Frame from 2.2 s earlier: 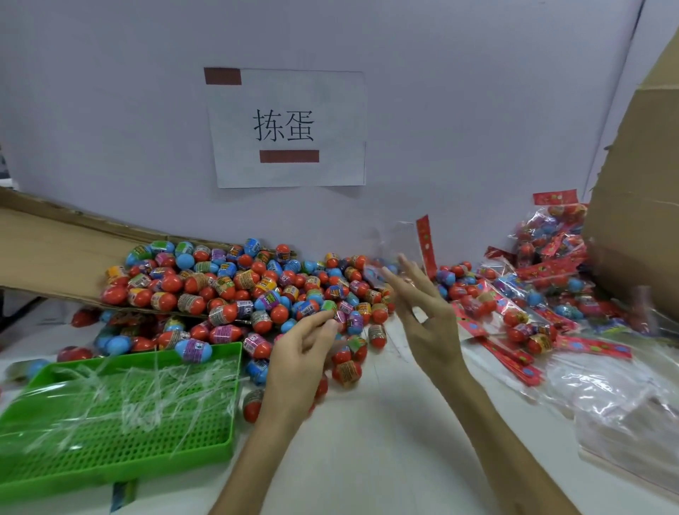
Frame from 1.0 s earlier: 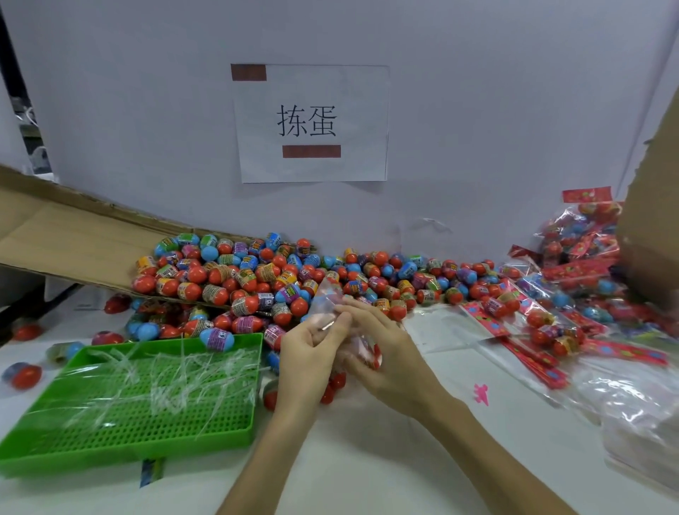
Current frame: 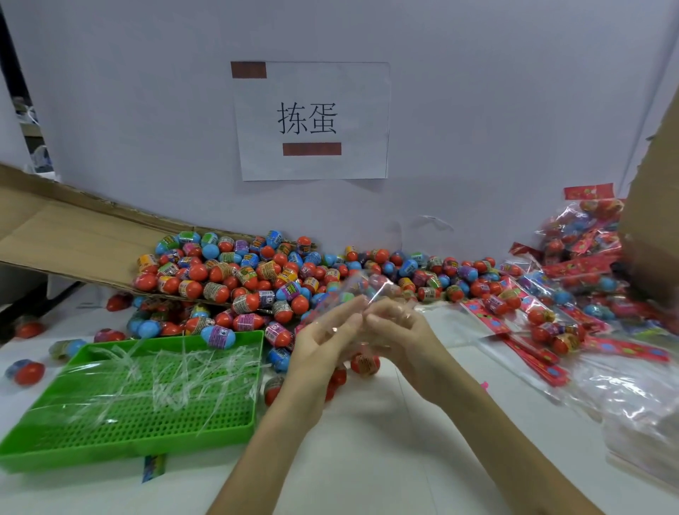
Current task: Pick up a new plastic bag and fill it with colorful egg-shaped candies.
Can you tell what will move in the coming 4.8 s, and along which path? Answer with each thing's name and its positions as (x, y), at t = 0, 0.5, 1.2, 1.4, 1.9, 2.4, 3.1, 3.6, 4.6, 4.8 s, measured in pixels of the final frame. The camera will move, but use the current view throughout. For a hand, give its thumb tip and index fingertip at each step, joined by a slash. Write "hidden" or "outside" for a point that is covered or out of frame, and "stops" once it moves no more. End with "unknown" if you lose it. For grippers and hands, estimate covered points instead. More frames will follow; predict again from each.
clear plastic bag with red header: (355, 305) (317, 306) (304, 309) (307, 310) (329, 314) (335, 302) (332, 311) (339, 318) (331, 311) (337, 312)
handful of colorful egg candies: (365, 361) (367, 343) (383, 311) (352, 324) (347, 319) (363, 325) (365, 323) (368, 325) (350, 318) (346, 313)
left hand: (364, 313)/(368, 299) (310, 301)/(322, 298) (292, 302)/(303, 296) (295, 300)/(309, 294) (330, 309)/(344, 306) (343, 313)/(339, 304) (334, 310)/(345, 310) (357, 322)/(363, 313) (338, 318)/(339, 311) (342, 320)/(343, 315)
right hand: (365, 317)/(358, 318) (344, 352)/(360, 311) (368, 316)/(375, 280) (344, 332)/(345, 292) (358, 327)/(352, 297) (357, 331)/(352, 312) (363, 330)/(357, 298) (364, 331)/(360, 306) (347, 333)/(369, 318) (354, 326)/(374, 326)

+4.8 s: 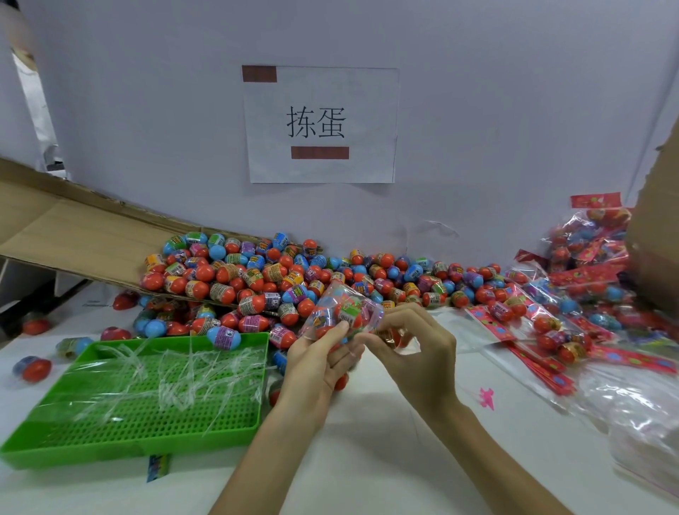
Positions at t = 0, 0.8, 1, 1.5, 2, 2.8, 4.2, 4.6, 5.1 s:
clear plastic bag with red header: (343, 315) (341, 310) (334, 309) (314, 309) (315, 308) (312, 308) (317, 312) (318, 311) (311, 314)
handful of colorful egg candies: (352, 316) (343, 315) (332, 311) (316, 309) (316, 309) (313, 309) (311, 316) (310, 314) (304, 320)
small handful of red and blue egg candies: hidden hidden hidden hidden (392, 309) (413, 309) (391, 298) (391, 312) (337, 330)
left hand: (348, 324)/(348, 319) (355, 321)/(361, 314) (351, 314)/(362, 311) (320, 310)/(334, 307) (320, 310)/(334, 306) (317, 310)/(330, 306) (336, 317)/(347, 314) (340, 317)/(350, 315) (342, 323)/(357, 315)
right hand: (361, 329)/(380, 330) (360, 334)/(367, 327) (360, 332)/(353, 322) (394, 302)/(401, 275) (382, 309)/(382, 298) (387, 303)/(389, 298) (385, 289)/(383, 274) (377, 305)/(371, 290) (350, 327)/(335, 304)

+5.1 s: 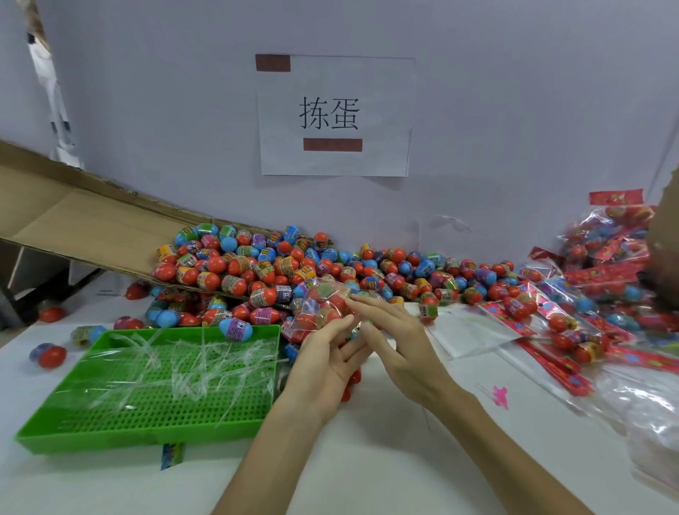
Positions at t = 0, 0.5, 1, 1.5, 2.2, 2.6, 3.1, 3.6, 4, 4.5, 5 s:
clear plastic bag with red header: (324, 308) (359, 298) (413, 310) (377, 325) (380, 335) (391, 321) (385, 318) (390, 328) (376, 327) (365, 337) (364, 337)
handful of colorful egg candies: (316, 313) (355, 300) (410, 297) (379, 329) (382, 345) (393, 332) (385, 326) (390, 337) (374, 335) (364, 343) (364, 345)
left hand: (355, 318)/(370, 309) (389, 329)/(398, 309) (359, 303)/(391, 316) (371, 311)/(371, 305) (386, 319)/(380, 307) (382, 320)/(387, 317) (377, 325)/(378, 316) (387, 321)/(386, 315) (357, 302)/(360, 297) (347, 312)/(354, 311) (341, 299)/(351, 301)
right hand: (363, 321)/(348, 298) (397, 296)/(387, 292) (461, 277)/(456, 280) (405, 292)/(392, 269) (386, 302)/(375, 305) (407, 289)/(394, 290) (386, 296)/(379, 286) (383, 312)/(384, 291) (389, 297)/(379, 299) (375, 303)/(372, 301) (376, 310)/(373, 309)

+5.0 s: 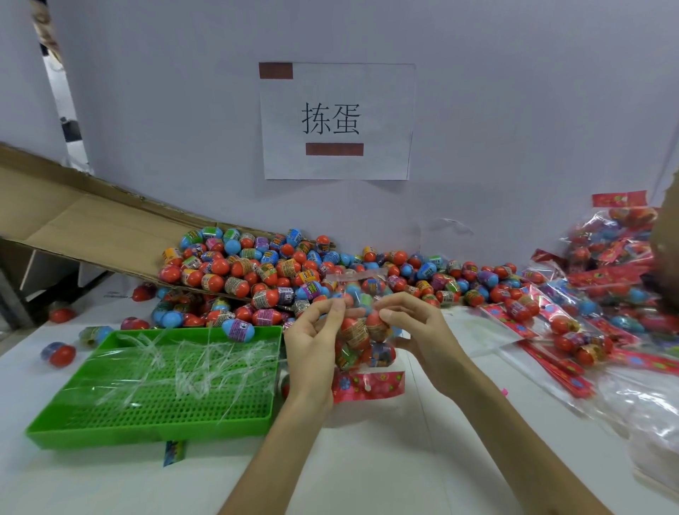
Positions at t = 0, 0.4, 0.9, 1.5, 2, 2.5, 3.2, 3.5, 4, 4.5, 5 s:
clear plastic bag with red header: (363, 338) (369, 344) (366, 333) (370, 335) (363, 337) (356, 334) (341, 331) (336, 326) (338, 320) (337, 317) (332, 317)
handful of colorful egg candies: (363, 345) (368, 351) (367, 341) (370, 344) (360, 344) (355, 343) (341, 338) (337, 334) (338, 326) (334, 323) (332, 323)
left hand: (340, 300)/(351, 302) (350, 300)/(360, 302) (368, 315)/(364, 310) (355, 298)/(365, 296) (331, 296)/(344, 295) (322, 300)/(331, 296) (304, 295)/(312, 294) (303, 296)/(307, 293) (296, 296)/(299, 296) stops
right hand: (376, 311)/(373, 310) (374, 314)/(378, 318) (381, 302)/(375, 295) (378, 312)/(381, 319) (384, 299)/(373, 306) (381, 298)/(369, 308) (374, 335)/(368, 331) (362, 336)/(360, 314) (365, 357)/(373, 362) (332, 357)/(354, 378) (340, 388)/(353, 385)

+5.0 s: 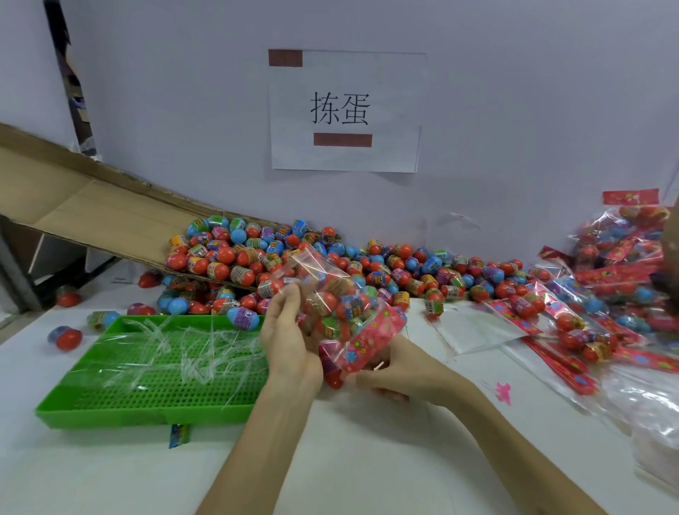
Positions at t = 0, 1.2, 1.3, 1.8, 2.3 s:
clear plastic bag with red header: (337, 308) (359, 328) (361, 330) (383, 355) (382, 362)
handful of colorful egg candies: (337, 313) (358, 336) (359, 338) (385, 361) (386, 367)
left hand: (300, 284)/(306, 284) (331, 289)/(338, 287) (339, 293)/(344, 287) (376, 310)/(384, 292) (380, 311)/(390, 300)
right hand: (344, 378)/(356, 376) (390, 302)/(397, 303) (390, 297)/(400, 298) (382, 296)/(384, 286) (388, 297)/(384, 297)

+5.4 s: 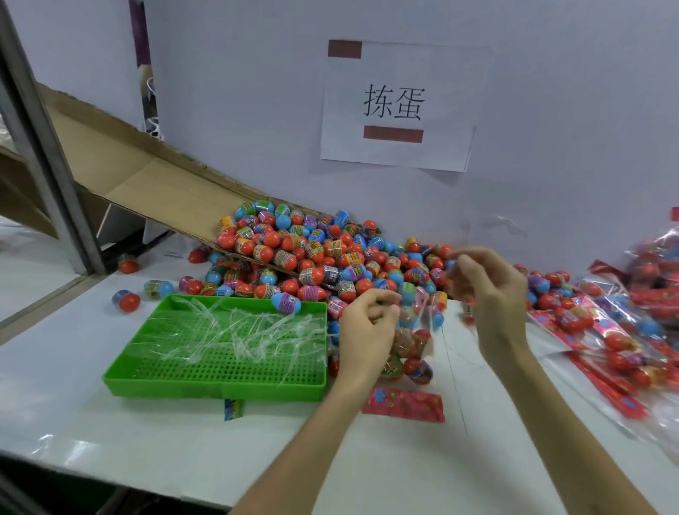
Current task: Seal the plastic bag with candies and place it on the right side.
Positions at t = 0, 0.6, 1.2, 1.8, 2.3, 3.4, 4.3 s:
clear plastic bag with red header: (408, 350) (407, 333) (418, 336) (428, 329) (420, 322) (442, 340) (448, 341)
handful of colorful egg candies: (407, 357) (404, 337) (415, 338) (424, 331) (418, 323) (441, 333) (441, 340)
left hand: (394, 308)/(402, 298) (388, 291)/(395, 286) (393, 288)/(401, 280) (418, 300)/(430, 289) (413, 291)/(421, 278) (425, 300)/(445, 291) (408, 314)/(404, 325)
right hand: (453, 260)/(440, 259) (439, 310)/(431, 315) (433, 305)/(424, 298) (450, 294)/(434, 283) (462, 288)/(447, 287) (460, 304)/(464, 298) (462, 312)/(476, 321)

